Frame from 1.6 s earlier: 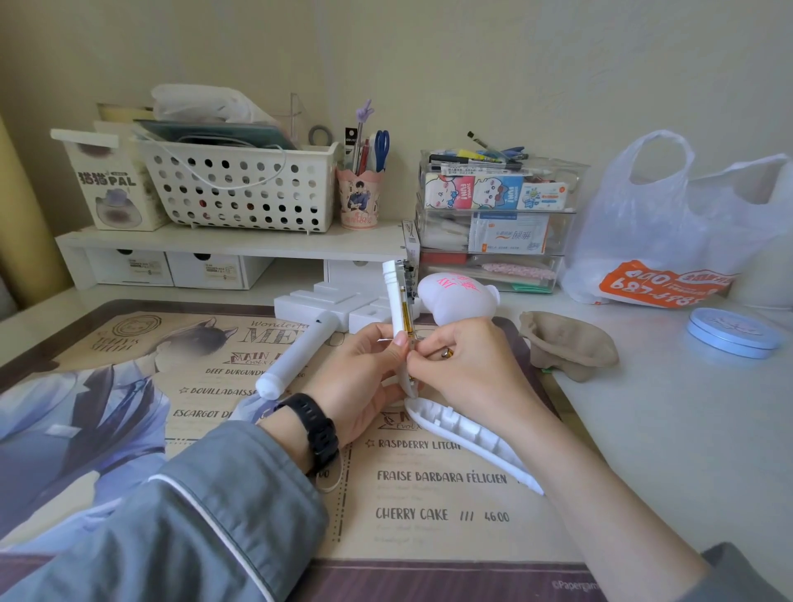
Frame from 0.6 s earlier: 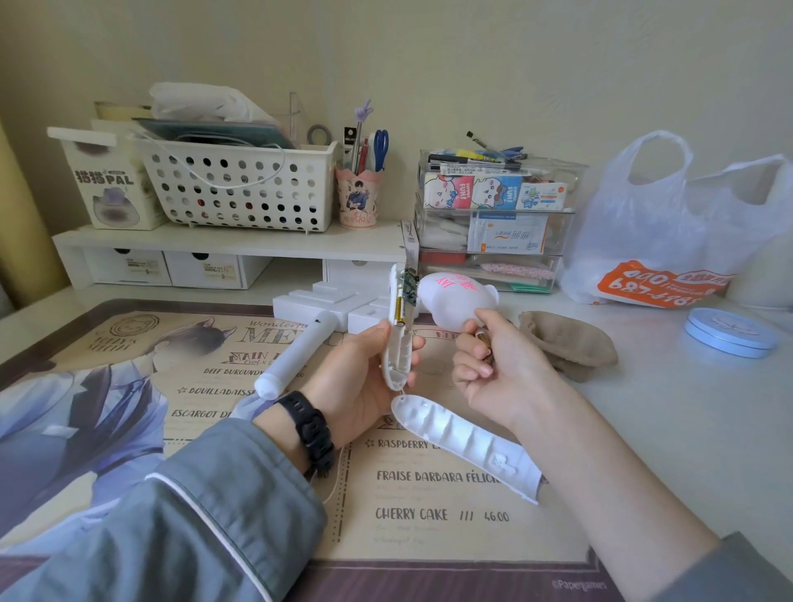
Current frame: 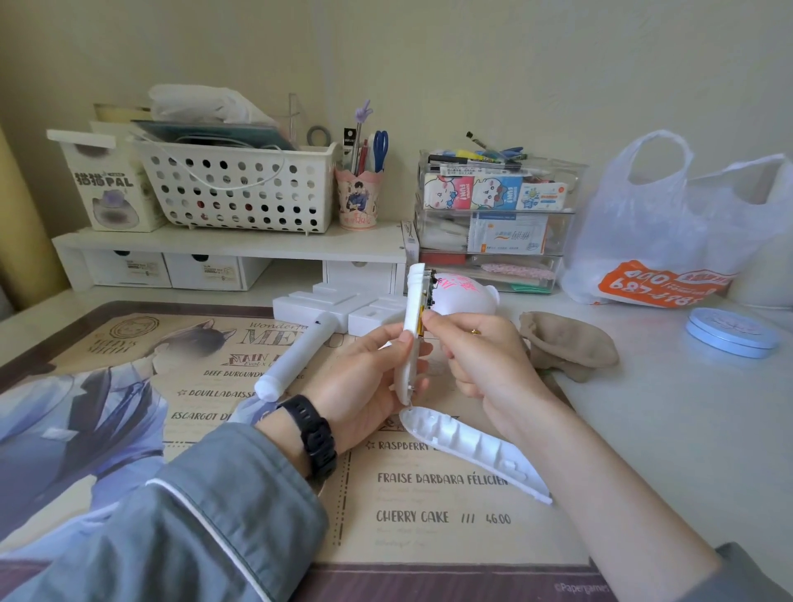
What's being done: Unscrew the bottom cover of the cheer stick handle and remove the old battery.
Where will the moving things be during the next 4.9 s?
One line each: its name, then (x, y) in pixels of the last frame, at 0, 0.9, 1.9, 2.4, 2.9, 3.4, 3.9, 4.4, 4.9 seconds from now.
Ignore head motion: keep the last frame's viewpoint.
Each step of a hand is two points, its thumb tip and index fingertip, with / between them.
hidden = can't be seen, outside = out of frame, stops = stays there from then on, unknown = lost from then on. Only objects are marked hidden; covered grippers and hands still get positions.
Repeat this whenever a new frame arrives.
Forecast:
white cheer stick handle with circuit board: (413, 330) (414, 330) (413, 314) (413, 319) (403, 312) (405, 313) (382, 331) (395, 334) (400, 342)
white ribbed handle cover: (476, 449) (476, 442) (466, 427) (470, 427) (460, 422) (456, 421) (452, 436) (461, 436) (460, 439)
gold battery: (472, 331) (467, 331) (472, 323) (470, 324) (456, 332) (448, 340) (476, 324) (468, 329) (437, 355)
gold battery: (420, 320) hidden hidden hidden (401, 299) (409, 301) (377, 324) (388, 347) (396, 352)
left hand: (414, 336)/(432, 334) (416, 342)/(431, 332) (413, 334)/(425, 313) (411, 336)/(422, 319) (403, 319)/(428, 320) (410, 323)/(429, 316) (370, 296)/(414, 323) (398, 321)/(421, 330) (383, 309)/(428, 337)
right hand: (421, 311)/(423, 342) (422, 320)/(415, 335) (419, 310)/(418, 305) (422, 316)/(422, 329) (406, 325)/(406, 307) (410, 328)/(404, 318) (442, 298)/(432, 307) (429, 309)/(422, 303) (391, 363)/(390, 318)

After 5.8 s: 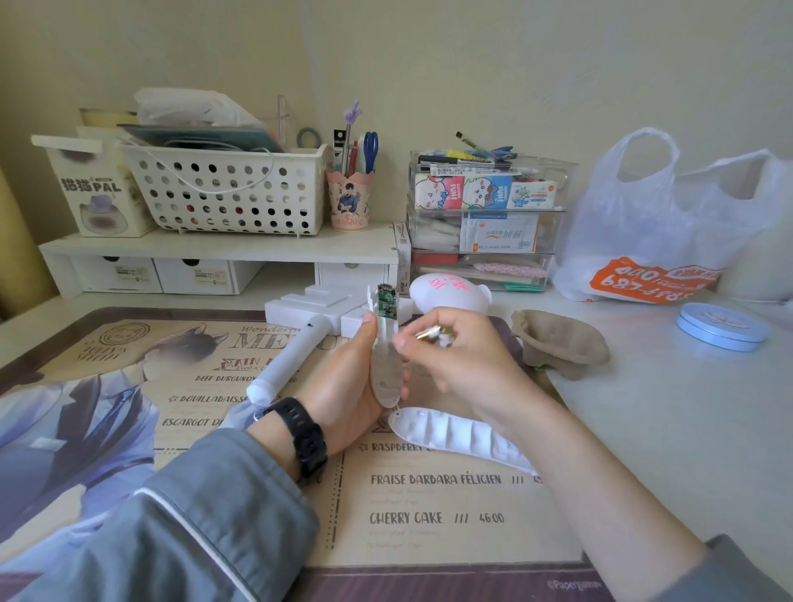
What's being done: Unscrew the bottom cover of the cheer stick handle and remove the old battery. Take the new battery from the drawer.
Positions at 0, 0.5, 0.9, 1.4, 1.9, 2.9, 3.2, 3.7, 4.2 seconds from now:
white cheer stick handle with circuit board: (385, 344) (402, 346) (405, 351) (407, 348) (387, 359) (340, 360) stops
gold battery: (444, 339) (532, 331) hidden hidden hidden hidden hidden hidden hidden
gold battery: (425, 334) (536, 311) (541, 326) (545, 342) hidden hidden hidden hidden hidden
small white drawer: (193, 276) (193, 276) (193, 276) (193, 276) (193, 276) (140, 267) (73, 284) outside outside
left hand: (376, 311)/(418, 342) (410, 369)/(435, 361) (411, 354)/(425, 349) (403, 351)/(409, 346) (397, 353)/(389, 349) (142, 310)/(158, 318) (110, 288)/(103, 284) (53, 278)/(116, 289) (57, 277)/(118, 287)
right hand: (398, 339)/(404, 339) (526, 295)/(526, 303) (546, 288)/(541, 307) (547, 295)/(546, 312) (383, 317)/(369, 326) (188, 309)/(187, 270) (148, 288)/(170, 275) (75, 295)/(122, 321) (86, 296)/(118, 317)

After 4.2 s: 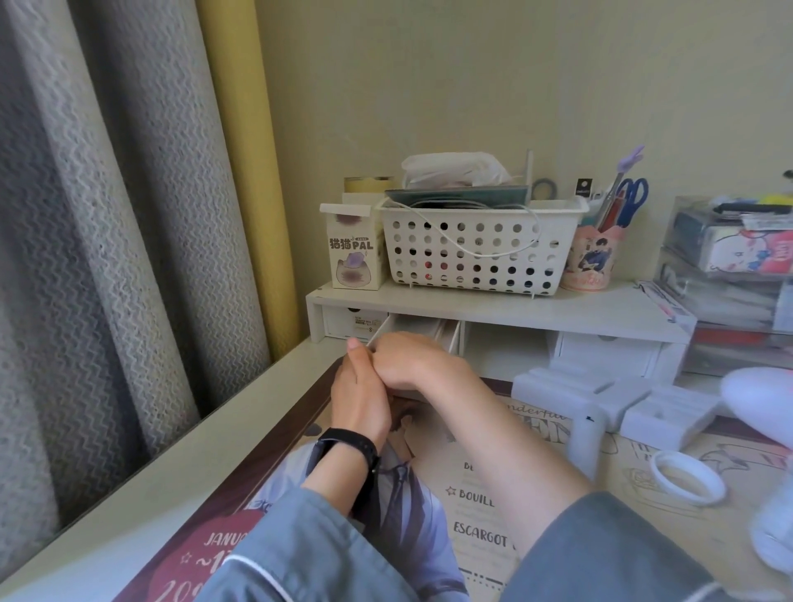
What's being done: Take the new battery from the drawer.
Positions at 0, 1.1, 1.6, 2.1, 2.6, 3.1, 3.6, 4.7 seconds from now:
bunch of blue batteries: hidden (346, 379) (359, 391) stops
left hand: (346, 336)/(378, 343) (332, 362)/(346, 343) (341, 368)/(367, 352) (340, 367)/(368, 355) (340, 365)/(368, 353) (341, 368)/(366, 354) (356, 376)/(361, 368) (365, 374)/(372, 368)
right hand: (356, 352)/(370, 372) (328, 344)/(341, 363) (353, 349)/(386, 379) (371, 368)/(400, 366) (399, 353)/(399, 354) (346, 354)/(356, 357) (376, 374)/(398, 379) (368, 370)/(380, 377)

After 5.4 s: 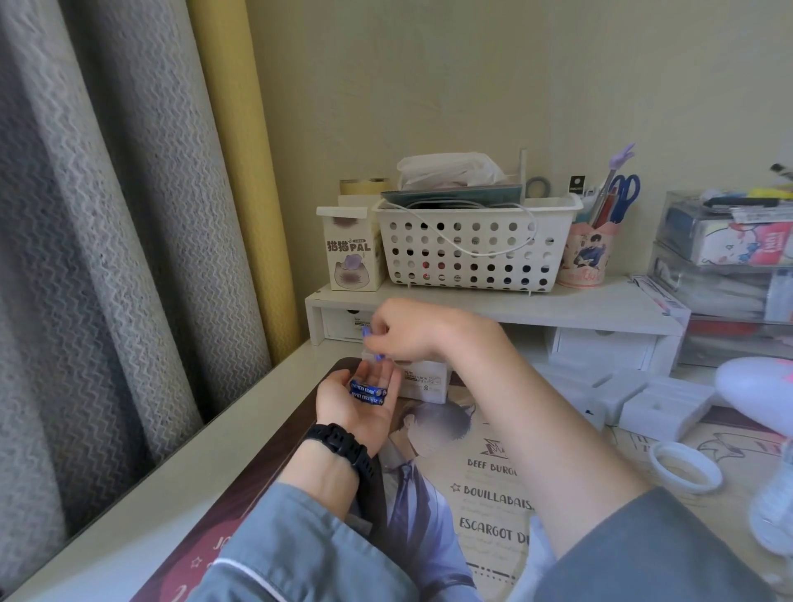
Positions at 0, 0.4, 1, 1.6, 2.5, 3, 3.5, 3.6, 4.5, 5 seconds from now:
left hand: (353, 367)/(377, 354) (361, 368)/(376, 363) (365, 373)/(379, 368) (358, 363)/(387, 347) (370, 371)/(376, 372) (374, 367)/(380, 368) (368, 370)/(378, 369) (365, 369)/(377, 366) (355, 369)/(369, 358) (359, 374)/(374, 364)
right hand: (364, 339)/(386, 349) (389, 357)/(410, 364) (406, 376)/(410, 377) (357, 351)/(368, 351) (367, 343)/(381, 369) (365, 341)/(383, 364) (365, 347)/(397, 361) (372, 348)/(391, 357) (397, 334)/(402, 348) (365, 374)/(389, 376)

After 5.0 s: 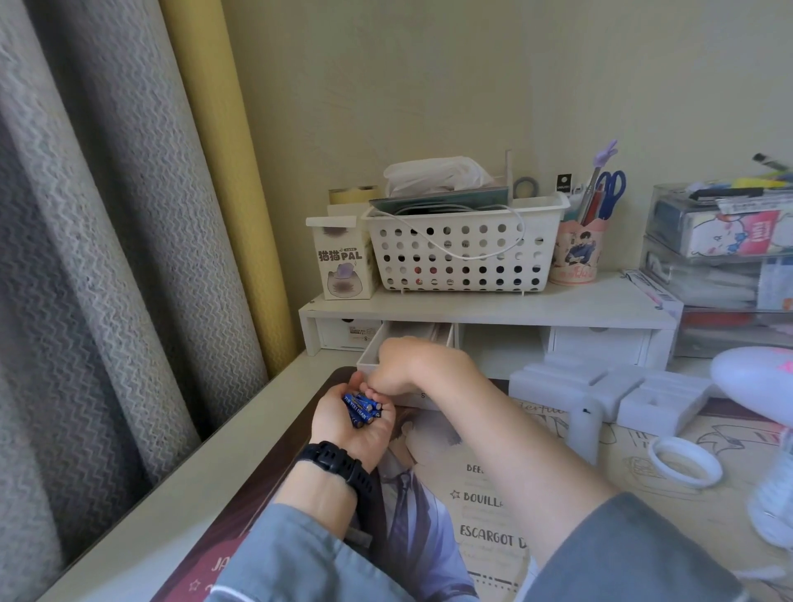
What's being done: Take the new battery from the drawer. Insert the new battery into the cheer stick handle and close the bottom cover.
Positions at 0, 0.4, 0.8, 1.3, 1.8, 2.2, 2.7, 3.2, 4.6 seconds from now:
small white drawer: (400, 381) (400, 381) (400, 381) (403, 376) (411, 347) (420, 338) stops
bunch of blue batteries: (361, 408) (361, 410) (360, 409) (361, 410) (360, 409) (359, 410) (352, 406) (426, 391) hidden
left hand: (355, 383)/(369, 372) (352, 384)/(365, 372) (356, 385)/(367, 375) (356, 386)/(365, 374) (355, 385)/(366, 373) (356, 385)/(366, 372) (346, 380)/(353, 372) (414, 352)/(420, 375) outside
right hand: (361, 384)/(385, 384) (364, 383)/(386, 366) (364, 383)/(387, 373) (391, 378)/(400, 358) (423, 356)/(418, 326) (400, 387)/(408, 346) (367, 314)/(384, 321) outside outside

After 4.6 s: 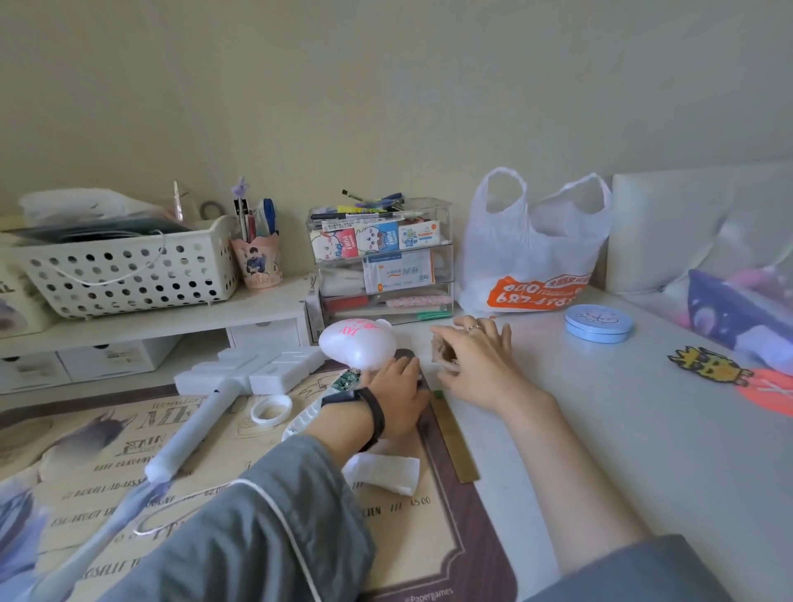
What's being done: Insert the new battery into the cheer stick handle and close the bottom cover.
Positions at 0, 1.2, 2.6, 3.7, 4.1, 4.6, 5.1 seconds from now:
white cheer stick handle with circuit board: (320, 403) (308, 371) (293, 368) (291, 367) (294, 369) (289, 367) (277, 359)
white ribbed handle cover: (375, 470) (377, 469) (377, 474) (359, 476) (359, 476) (359, 476) (350, 473)
single blue battery: hidden (370, 357) (340, 354) (331, 366) stops
left hand: (420, 386)/(416, 376) (319, 382)/(321, 397) (319, 366)/(322, 380) (325, 377)/(329, 380) (330, 387)/(331, 385) (329, 385)/(326, 380) (321, 378)/(318, 369)
right hand: (443, 372)/(431, 330) (366, 346)/(361, 350) (347, 370)/(334, 356) (334, 375)/(330, 351) (331, 378)/(327, 352) (335, 374)/(331, 352) (338, 372)/(334, 365)

